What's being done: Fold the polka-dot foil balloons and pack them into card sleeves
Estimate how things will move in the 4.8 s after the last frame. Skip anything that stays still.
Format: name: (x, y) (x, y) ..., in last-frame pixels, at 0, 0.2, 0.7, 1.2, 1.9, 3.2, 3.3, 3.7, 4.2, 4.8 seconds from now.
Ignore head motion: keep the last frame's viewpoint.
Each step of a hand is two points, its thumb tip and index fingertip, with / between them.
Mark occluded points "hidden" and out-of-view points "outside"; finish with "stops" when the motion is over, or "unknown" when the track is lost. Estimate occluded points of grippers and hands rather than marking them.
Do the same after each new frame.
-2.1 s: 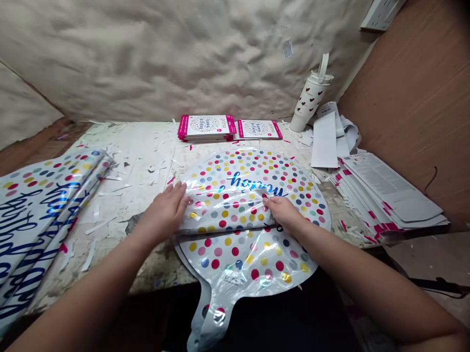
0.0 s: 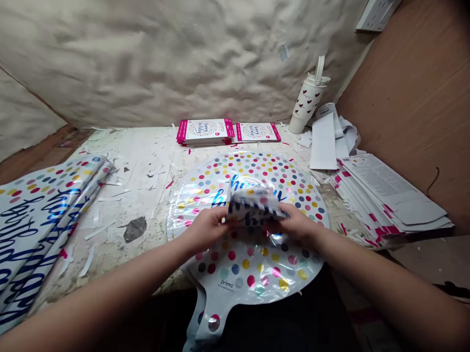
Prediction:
polka-dot foil balloon: (254, 206) (252, 254) (257, 251) (262, 252) (260, 220) (257, 225) (252, 240) (263, 256) (310, 202) (302, 209)
pink and white card sleeve: (400, 191) (400, 191) (400, 191) (400, 191) (400, 191) (413, 186) (388, 163) (265, 210) (262, 222) (259, 234)
left hand: (236, 225)/(240, 223) (235, 253)/(247, 251) (241, 233)/(251, 205) (237, 263)/(254, 246) (250, 208)/(244, 219) (242, 230)/(250, 224) (233, 240)/(245, 233) (249, 250)/(253, 251) unknown
right hand: (261, 226)/(258, 215) (268, 251)/(254, 231) (270, 254)/(256, 252) (275, 252)/(260, 246) (277, 205)/(277, 209) (364, 175)/(361, 177) (351, 177)/(346, 173) (276, 250)/(256, 225) (315, 200)/(315, 197) (302, 207)/(297, 202)

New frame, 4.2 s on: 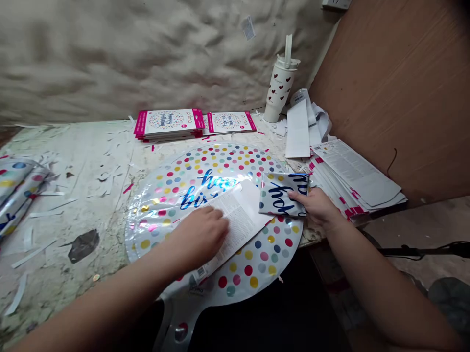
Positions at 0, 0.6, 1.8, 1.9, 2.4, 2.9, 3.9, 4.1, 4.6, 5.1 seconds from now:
polka-dot foil balloon: (283, 194) (274, 203) (222, 186) (213, 201) hidden hidden hidden hidden hidden hidden
pink and white card sleeve: (221, 227) (220, 241) (210, 190) (211, 189) (229, 255) (222, 259) (182, 231) (183, 263) (201, 222) (203, 216)
right hand: (288, 192)/(288, 188) (273, 201)/(270, 196) (250, 204)/(245, 181) (241, 214)/(240, 182) (230, 201)/(226, 199) (223, 224)/(217, 226) (242, 235)/(218, 222) (240, 241)/(226, 231) (232, 259)/(223, 255) (236, 245)/(222, 237)

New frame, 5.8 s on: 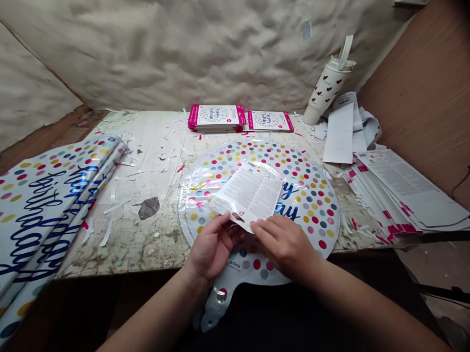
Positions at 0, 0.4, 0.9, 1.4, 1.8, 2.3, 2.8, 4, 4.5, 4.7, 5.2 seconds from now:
pink and white card sleeve: (250, 194) (248, 192) (279, 126) (263, 115) (265, 119) stops
polka-dot foil balloon: (261, 200) (261, 200) (261, 200) (261, 200) (261, 200) (258, 200) (260, 195) (258, 176) stops
left hand: (232, 213)/(236, 215) (235, 214)/(239, 221) (266, 248)/(277, 235) (260, 238)/(268, 232) (271, 282)/(281, 260) (280, 257)/(274, 262) (200, 229)/(213, 195) (206, 170)/(200, 171) (251, 216)/(252, 195) (252, 215)/(253, 195) (279, 221)/(271, 194)
right hand: (258, 239)/(252, 227) (259, 229)/(257, 234) (298, 141)/(295, 145) (268, 114)/(267, 117) (314, 279)/(281, 237) (305, 268)/(305, 259) (318, 250)/(298, 244) (310, 176)/(317, 184) (263, 190)/(261, 174) (265, 210)/(274, 188) (291, 196)/(308, 181)

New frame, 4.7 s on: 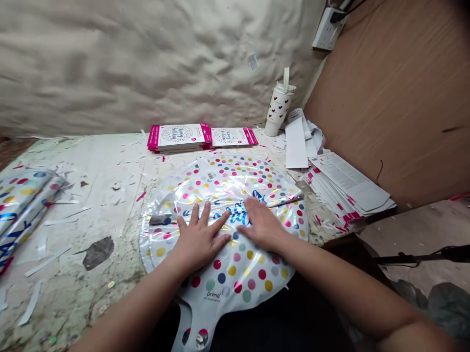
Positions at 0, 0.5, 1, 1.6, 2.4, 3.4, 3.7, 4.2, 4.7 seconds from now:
polka-dot foil balloon: (228, 194) (230, 193) (208, 196) (211, 190) (202, 194) (196, 190) (268, 124) (217, 217) (217, 219)
left hand: (227, 235)/(227, 213) (253, 235)/(243, 209) unknown
right hand: (239, 226)/(246, 202) (262, 208)/(275, 190) (178, 238)/(186, 208) (184, 241)/(187, 218) (195, 234)/(186, 219) (200, 208)/(196, 209) (277, 133)/(282, 140) (232, 245)/(228, 233) (245, 208)/(234, 201)

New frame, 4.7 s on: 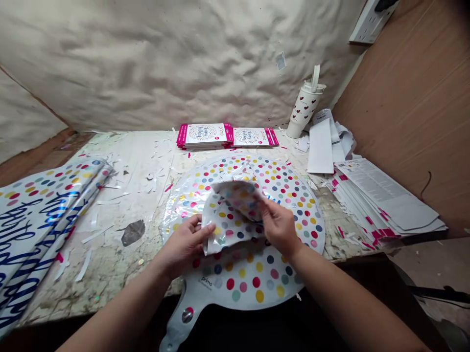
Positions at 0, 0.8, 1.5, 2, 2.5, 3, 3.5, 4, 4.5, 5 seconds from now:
polka-dot foil balloon: (234, 215) (252, 197) (228, 191) (220, 198) (228, 205) (225, 223) (223, 223) (221, 225) (229, 232) (225, 234)
left hand: (215, 221)/(218, 221) (285, 242)/(275, 210) (223, 259)/(216, 230) (189, 229)/(193, 233) (202, 246)/(203, 249) (185, 165)/(189, 178) (206, 175)/(206, 166) (202, 184)/(195, 170) (257, 216)/(264, 200) (253, 225)/(261, 208)
right hand: (264, 208)/(253, 199) (320, 186)/(315, 182) (215, 223)/(207, 213) (225, 232)/(224, 203) (255, 235)/(247, 208) (254, 243)/(244, 239) (254, 242)/(244, 238) (257, 244)/(245, 242) (271, 248)/(259, 242) (268, 245)/(261, 250)

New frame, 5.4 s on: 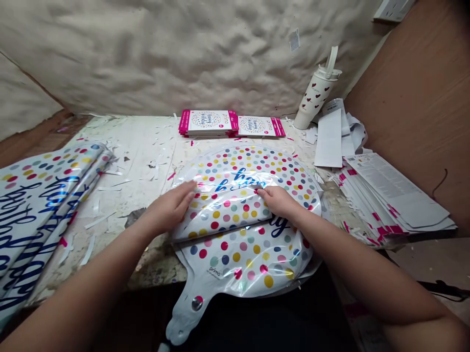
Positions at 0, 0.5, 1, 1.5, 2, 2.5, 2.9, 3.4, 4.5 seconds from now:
polka-dot foil balloon: (224, 210) (219, 208) (254, 235) (259, 255) (252, 215) (256, 209) (304, 234) (322, 298) (314, 196)
pink and white card sleeve: (402, 191) (402, 191) (402, 191) (402, 191) (402, 191) (402, 191) (408, 191) (268, 209) (262, 216)
left hand: (198, 199)/(204, 185) (237, 251)/(234, 218) (238, 242)/(260, 228) (238, 249)/(251, 245) (248, 212)/(240, 221) (238, 208)/(238, 219) (294, 237)/(292, 237) (288, 287)/(301, 298) (250, 231)/(252, 225)
right hand: (257, 189)/(264, 202) (258, 218)/(247, 213) (284, 231)/(296, 198) (277, 249)/(264, 245) (265, 217)/(261, 200) (260, 230)/(251, 213) (369, 180)/(379, 172) (282, 222)/(266, 207) (317, 198)/(317, 193)

